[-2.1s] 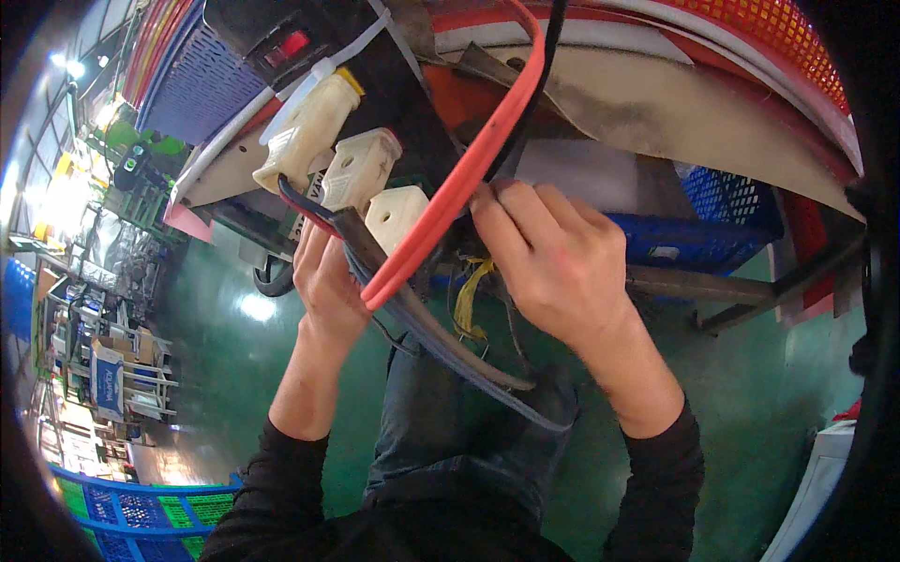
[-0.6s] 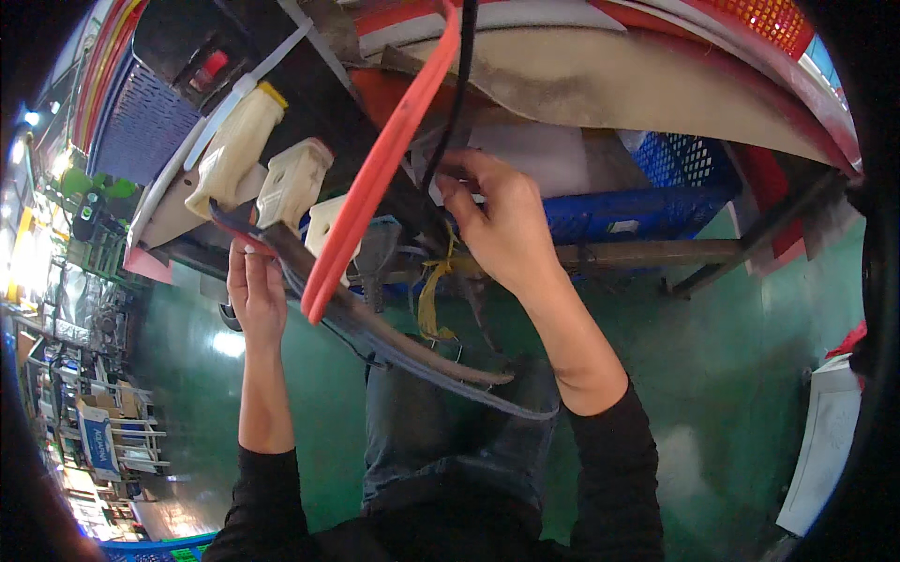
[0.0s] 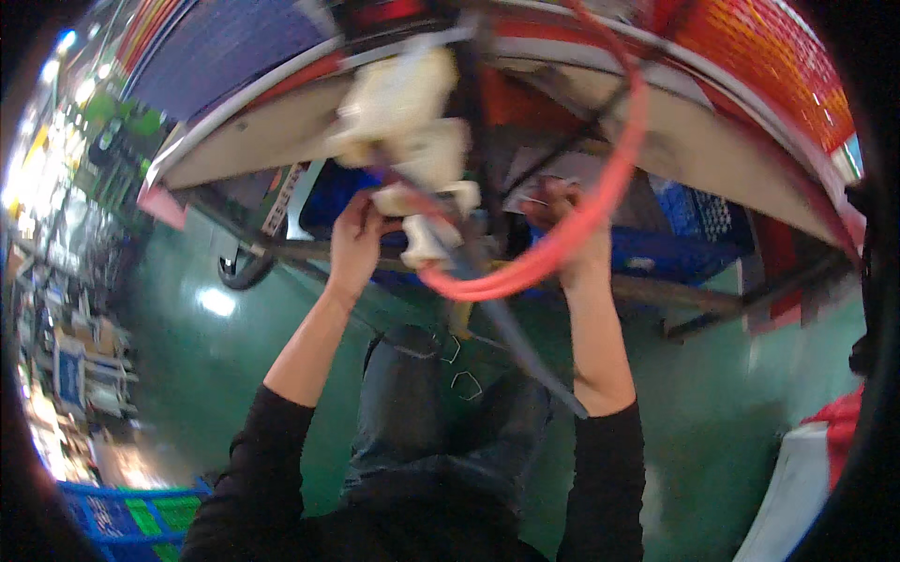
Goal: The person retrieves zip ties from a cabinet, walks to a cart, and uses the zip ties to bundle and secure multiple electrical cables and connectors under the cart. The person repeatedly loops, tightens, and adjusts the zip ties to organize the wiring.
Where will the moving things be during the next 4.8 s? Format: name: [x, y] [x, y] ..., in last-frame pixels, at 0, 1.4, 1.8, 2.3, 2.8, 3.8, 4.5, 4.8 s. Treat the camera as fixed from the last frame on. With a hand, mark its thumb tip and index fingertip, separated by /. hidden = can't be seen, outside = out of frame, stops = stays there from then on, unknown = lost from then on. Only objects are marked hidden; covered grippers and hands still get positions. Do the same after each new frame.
white plastic zip tie: [517, 194] [322, 355] [289, 380] [367, 392] [392, 269] [460, 312] [429, 336] [392, 347]
left hand: [376, 209]/[385, 198] [287, 389]/[291, 383] [242, 360]/[250, 349] [353, 408]/[365, 376] [371, 287]/[397, 300] [474, 184]/[493, 195] [456, 192]/[455, 178] [393, 238]/[397, 204]
right hand: [554, 188]/[543, 183] [384, 431]/[396, 386] [365, 422]/[367, 414] [383, 405]/[375, 390] [429, 383]/[419, 355] [590, 428]/[599, 411] [584, 223]/[594, 195] [534, 260]/[525, 217]

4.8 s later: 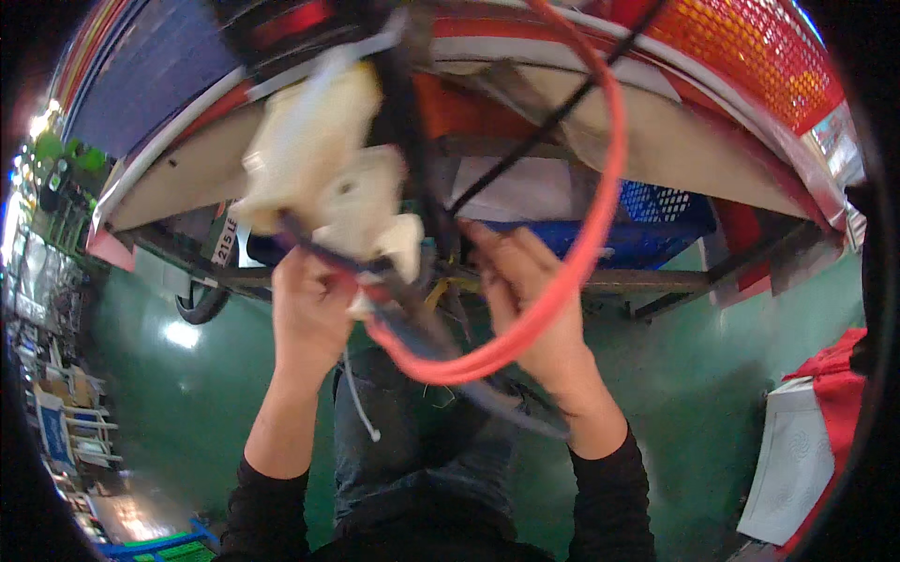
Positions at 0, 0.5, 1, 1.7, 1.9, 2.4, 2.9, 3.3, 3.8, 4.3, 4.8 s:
white plastic zip tie: [352, 382] [316, 376] [358, 326] [437, 237] [462, 210] [328, 273] [326, 277] [337, 274] [372, 257] [408, 241] [380, 231]
left hand: [337, 266]/[338, 229] [290, 265]/[285, 232] [270, 269]/[268, 240] [262, 291]/[257, 261] [327, 292]/[321, 270] [332, 275]/[334, 256] [338, 277]/[336, 255] [343, 276]/[341, 252] [373, 273]/[369, 256] [396, 261]/[387, 235] [371, 249]/[369, 230]
right hand: [487, 273]/[472, 230] [454, 208]/[442, 176] [380, 170]/[360, 161] [529, 188]/[520, 169] [512, 237]/[525, 205] [488, 178]/[490, 169] [459, 237]/[504, 189] [451, 230]/[469, 211] [482, 275]/[487, 264] [487, 243]/[484, 211] [513, 221]/[501, 211]

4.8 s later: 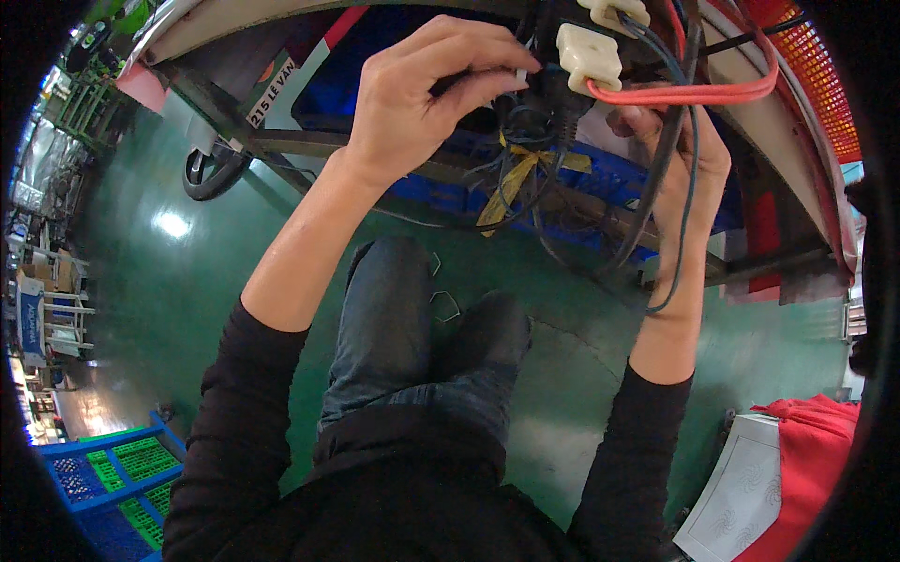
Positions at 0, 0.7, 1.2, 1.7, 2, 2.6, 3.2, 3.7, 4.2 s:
white plastic zip tie: [520, 76] [561, 81] [592, 69] [607, 75] [609, 75] [594, 73] hidden hidden hidden
left hand: [510, 86]/[522, 65] [553, 94]/[552, 73] [566, 76]/[567, 54] [574, 76]/[579, 57] [577, 78]/[582, 58] [565, 95]/[558, 82] [560, 99]/[547, 92] [561, 102]/[544, 97] [567, 101]/[558, 100]
right hand: [634, 114]/[628, 101] [612, 112]/[619, 90] [613, 99]/[645, 70] [626, 88]/[651, 55] [621, 75]/[646, 40] [610, 80]/[637, 64] [594, 117]/[607, 97] [593, 123]/[597, 91] [594, 116]/[603, 85]

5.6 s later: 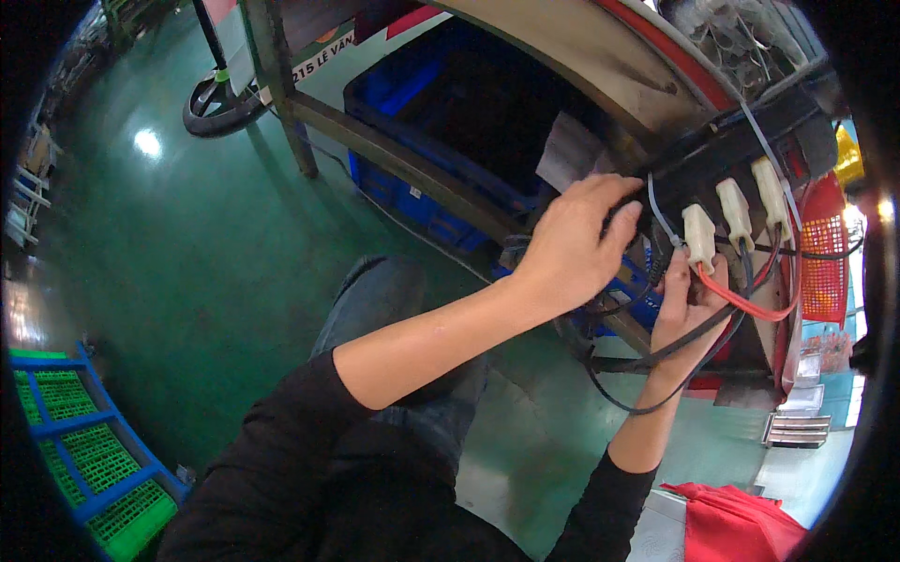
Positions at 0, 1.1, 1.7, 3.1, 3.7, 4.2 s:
white plastic zip tie: [658, 214] [641, 209] hidden [643, 203] [617, 219] [599, 207]
left hand: [631, 206]/[632, 183] [654, 230]/[632, 167] [628, 204]/[623, 134] [601, 230]/[606, 174] [557, 196]/[565, 151] [516, 170]/[543, 147]
right hand: [676, 252]/[683, 248] [683, 260]/[685, 254] [655, 248]/[660, 241] [636, 252]/[646, 259] [645, 250]/[660, 232] [638, 234]/[661, 216]

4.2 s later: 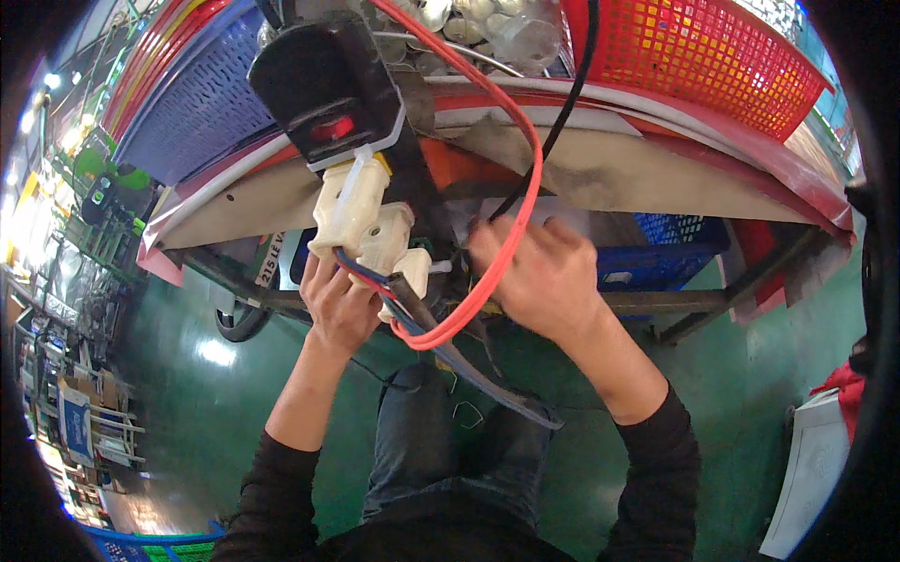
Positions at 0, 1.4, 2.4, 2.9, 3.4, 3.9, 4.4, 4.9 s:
white plastic zip tie: [440, 266] [378, 462] [352, 404] [356, 409] [346, 459] [365, 446] [451, 453] [462, 464]
left hand: [378, 281]/[373, 254] [371, 474]/[384, 463] [314, 419]/[334, 415] [329, 431]/[326, 428] [336, 461]/[333, 454] [345, 445]/[340, 437] [389, 317]/[392, 299] [463, 211]/[451, 189]
right hand: [482, 261]/[477, 233] [370, 460]/[392, 439] [401, 372]/[426, 353] [384, 471]/[385, 414] [349, 469]/[357, 455] [387, 450]/[388, 444] [458, 469]/[460, 462] [468, 480]/[471, 472]

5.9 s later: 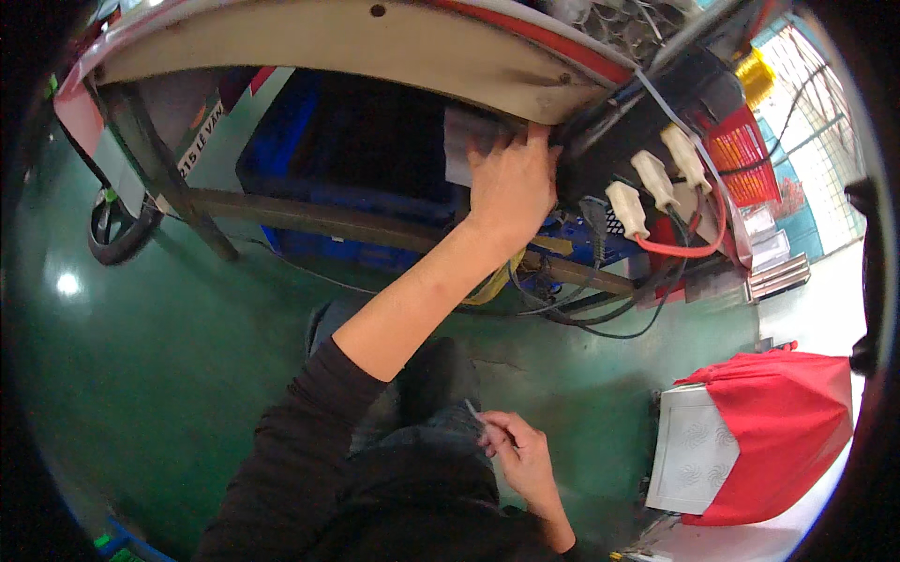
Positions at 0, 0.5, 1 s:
white plastic zip tie: [475, 413] [385, 426] hidden
left hand: [548, 155]/[539, 123] [529, 168]/[517, 123] [591, 185]/[550, 152]
right hand: [491, 431]/[484, 421] [405, 433]/[393, 421] outside/[404, 556]

